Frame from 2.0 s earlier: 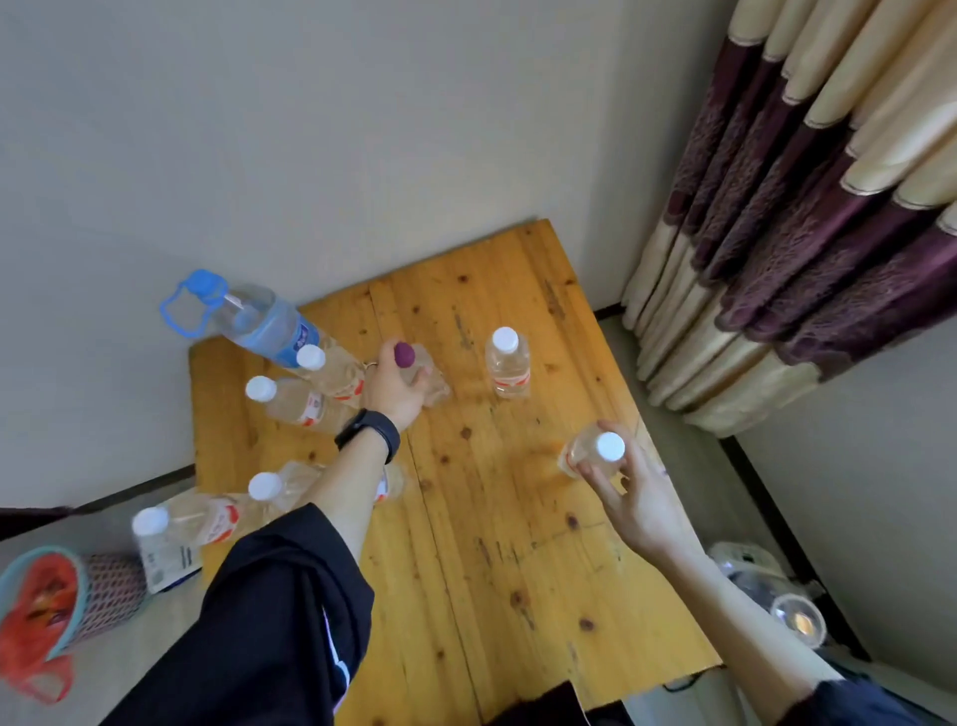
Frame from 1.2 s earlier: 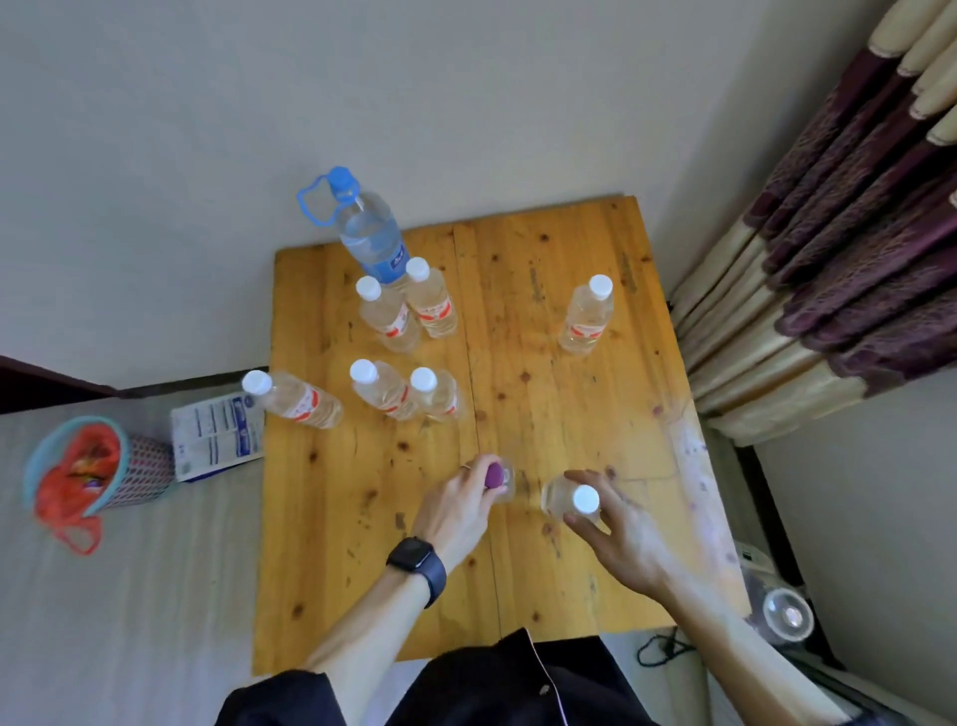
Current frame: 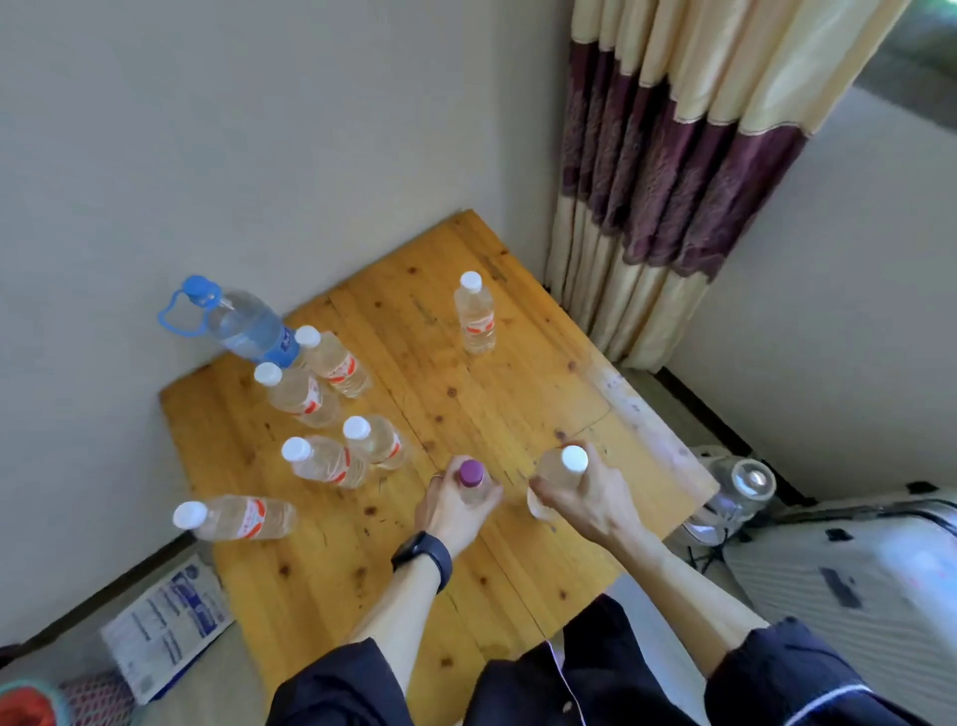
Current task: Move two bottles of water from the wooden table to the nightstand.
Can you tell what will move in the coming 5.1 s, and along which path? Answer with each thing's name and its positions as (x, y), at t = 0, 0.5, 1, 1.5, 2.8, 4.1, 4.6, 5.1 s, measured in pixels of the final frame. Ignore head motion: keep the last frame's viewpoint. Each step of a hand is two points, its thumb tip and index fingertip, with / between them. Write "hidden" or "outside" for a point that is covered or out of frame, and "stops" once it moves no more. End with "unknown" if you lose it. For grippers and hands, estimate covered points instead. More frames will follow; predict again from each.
purple-capped water bottle: (473, 482) (814, 537) outside hidden hidden hidden hidden hidden
white-capped water bottle: (556, 479) outside hidden hidden hidden hidden hidden hidden
left hand: (506, 484)/(482, 464) (857, 585)/(824, 514) unknown
right hand: (532, 480)/(560, 453) outside unknown

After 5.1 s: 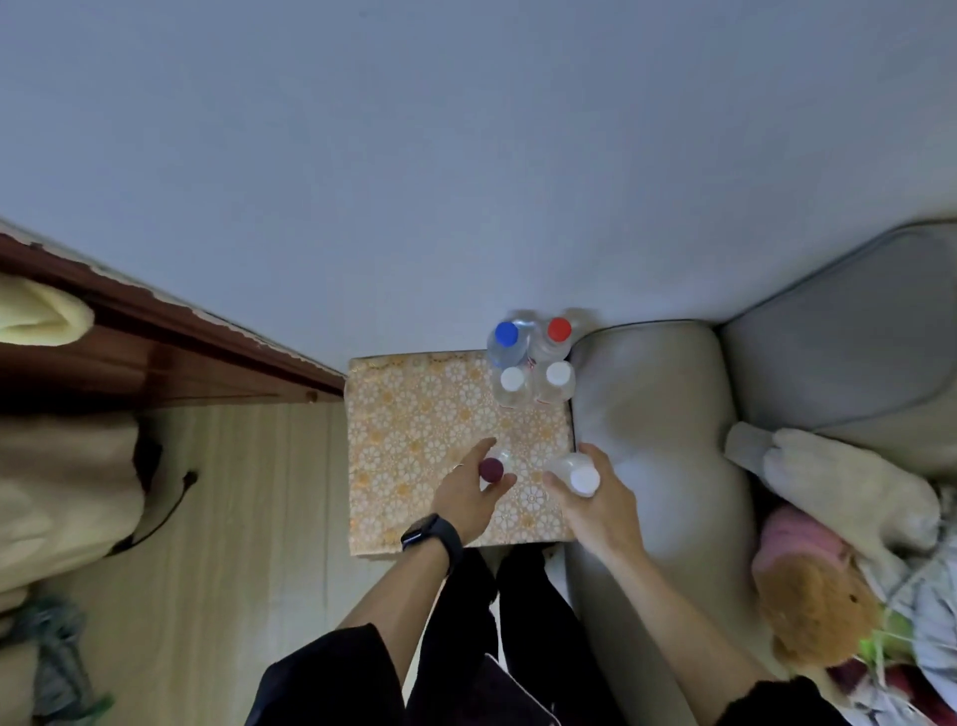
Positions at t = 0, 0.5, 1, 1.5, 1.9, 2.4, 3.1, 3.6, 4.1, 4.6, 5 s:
purple-capped water bottle: (493, 467) (496, 451) (516, 421) (514, 421) (515, 423) (512, 427) (512, 427) (512, 427) hidden hidden hidden
white-capped water bottle: (573, 475) (560, 454) (561, 422) (561, 422) (558, 420) (556, 426) (556, 426) (556, 426) hidden hidden hidden
left hand: (514, 469)/(491, 433) (521, 465)/(472, 423) (534, 427)/(506, 409) (531, 440)/(497, 400) (533, 441)/(504, 402) (523, 446)/(494, 401) (444, 364)/(427, 308) (108, 540)/(79, 498) outside unknown
right hand: (543, 472)/(577, 443) (536, 459)/(575, 429) (537, 427)/(558, 409) (538, 432)/(561, 402) (536, 429)/(557, 399) (546, 459)/(587, 414) (586, 413)/(588, 360) (260, 443)/(253, 406) outside unknown

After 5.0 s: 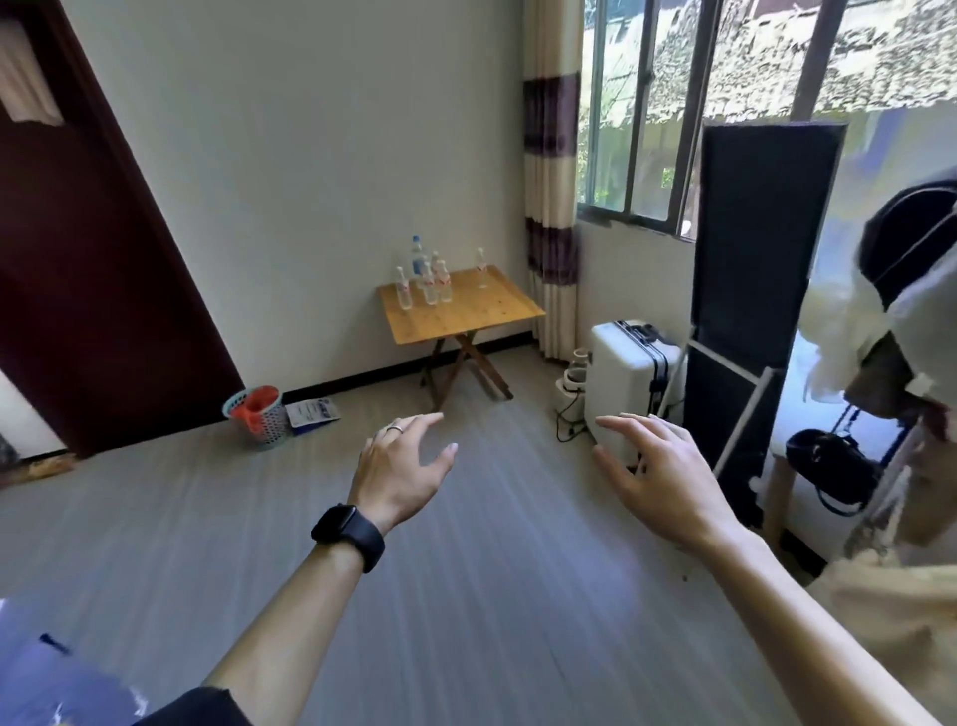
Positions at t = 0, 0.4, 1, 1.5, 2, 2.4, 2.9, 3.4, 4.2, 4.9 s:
white-capped water bottle: (402, 289) (402, 289) (402, 289) (402, 289) (402, 289) (402, 289) (402, 288) (402, 304) (418, 312) (420, 313)
left hand: (453, 444)/(440, 417) (441, 313)/(428, 299) (409, 248)/(401, 239) (420, 234)/(414, 229) (405, 254)/(399, 253) (408, 253)/(403, 253) (405, 257)/(396, 255) (405, 272)/(399, 274) (419, 279)/(411, 272) (423, 278)/(416, 279)
right hand: (596, 450)/(598, 420) (540, 299)/(538, 281) (472, 237)/(473, 228) (467, 224)/(468, 219) (447, 242)/(449, 238) (445, 246)/(447, 244) (438, 255)/(441, 250) (441, 269)/(443, 269) (428, 279)/(437, 276) (432, 273)/(442, 271)

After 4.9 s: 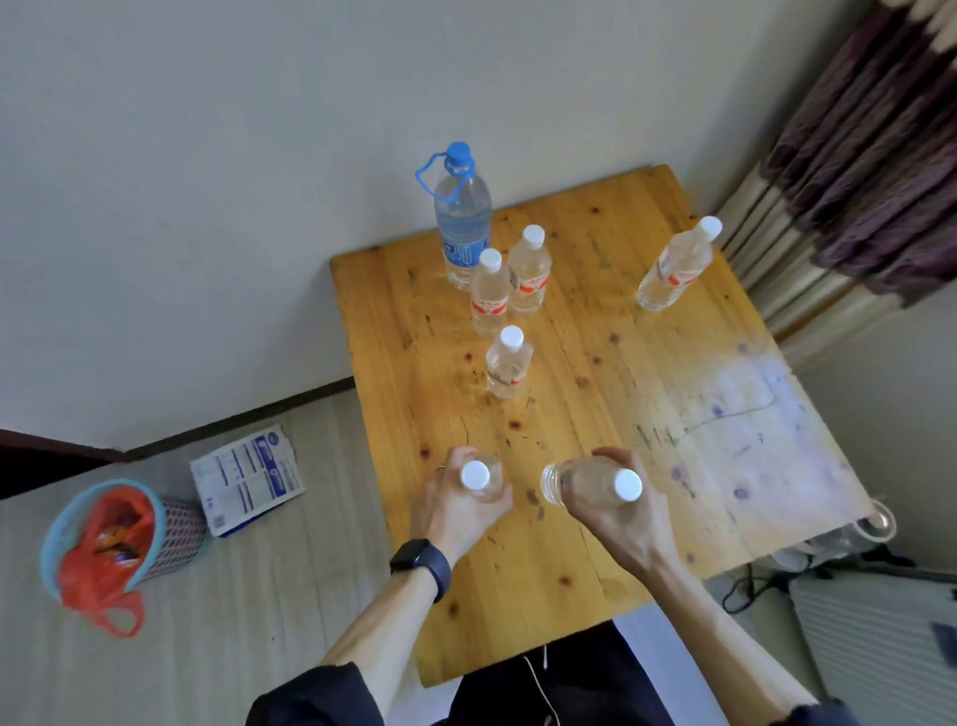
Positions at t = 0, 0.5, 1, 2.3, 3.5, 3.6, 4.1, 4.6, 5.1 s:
white-capped water bottle: (480, 477) (741, 535) outside hidden hidden hidden hidden hidden hidden
white-capped water bottle: (589, 482) outside outside hidden hidden hidden hidden hidden hidden
left hand: (516, 481)/(481, 455) (839, 631)/(829, 547) outside unknown
right hand: (562, 492)/(595, 454) outside unknown

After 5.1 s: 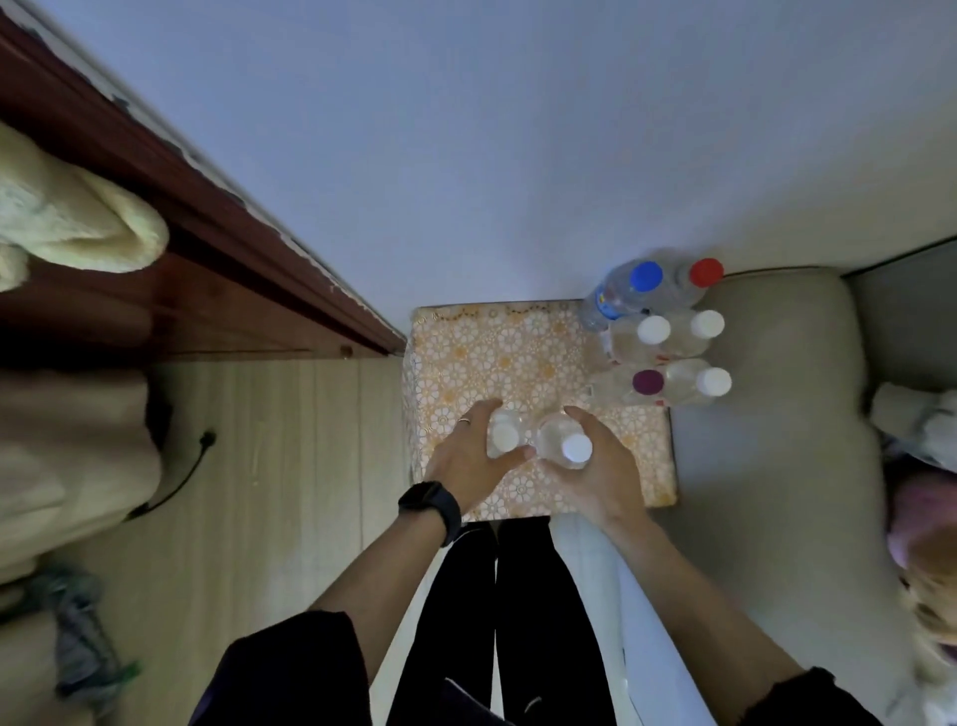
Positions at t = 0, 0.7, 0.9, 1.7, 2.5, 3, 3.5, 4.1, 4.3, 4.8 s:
white-capped water bottle: (505, 434) (523, 388) (524, 317) (532, 288) (534, 310) (534, 310) hidden hidden hidden hidden
white-capped water bottle: (562, 440) (567, 395) (567, 317) (577, 287) (582, 311) (582, 311) hidden hidden hidden hidden
left hand: (537, 445)/(499, 397) (528, 397)/(524, 368) (537, 326)/(528, 299) (555, 303)/(533, 264) (378, 500)/(361, 446) outside outside unknown
right hand: (534, 463)/(562, 413) (563, 402)/(576, 381) (568, 320)/(587, 291) (570, 294)/(601, 250) (578, 536)/(562, 482) outside unknown

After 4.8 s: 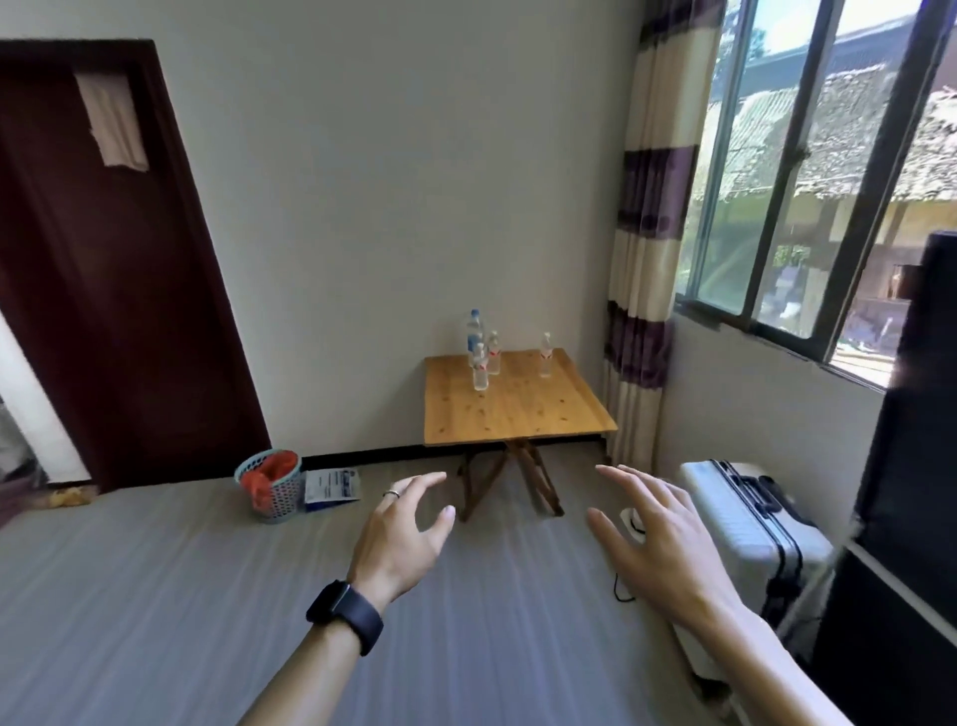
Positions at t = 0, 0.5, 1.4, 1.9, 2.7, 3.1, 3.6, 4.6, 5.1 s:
white-capped water bottle: (480, 370) (480, 370) (480, 370) (479, 368) (474, 395) (485, 408) (487, 418) (516, 409) (602, 444)
white-capped water bottle: (546, 355) (546, 355) (546, 355) (546, 355) (542, 355) (521, 371) (519, 378) (548, 372) (602, 425)
left hand: (451, 509)/(449, 476) (491, 357)/(488, 342) (485, 321)/(480, 316) (491, 325)/(486, 323) (491, 349)/(483, 349) (496, 358)/(490, 357) (498, 367)/(491, 362) (523, 359)/(518, 355) (587, 391)/(596, 384)
right hand: (592, 516)/(598, 470) (573, 363)/(580, 342) (544, 317)/(547, 309) (539, 322)/(543, 317) (539, 341)/(547, 343) (519, 356)/(525, 357) (512, 364)/(521, 364) (535, 359)/(548, 353) (586, 403)/(607, 401)

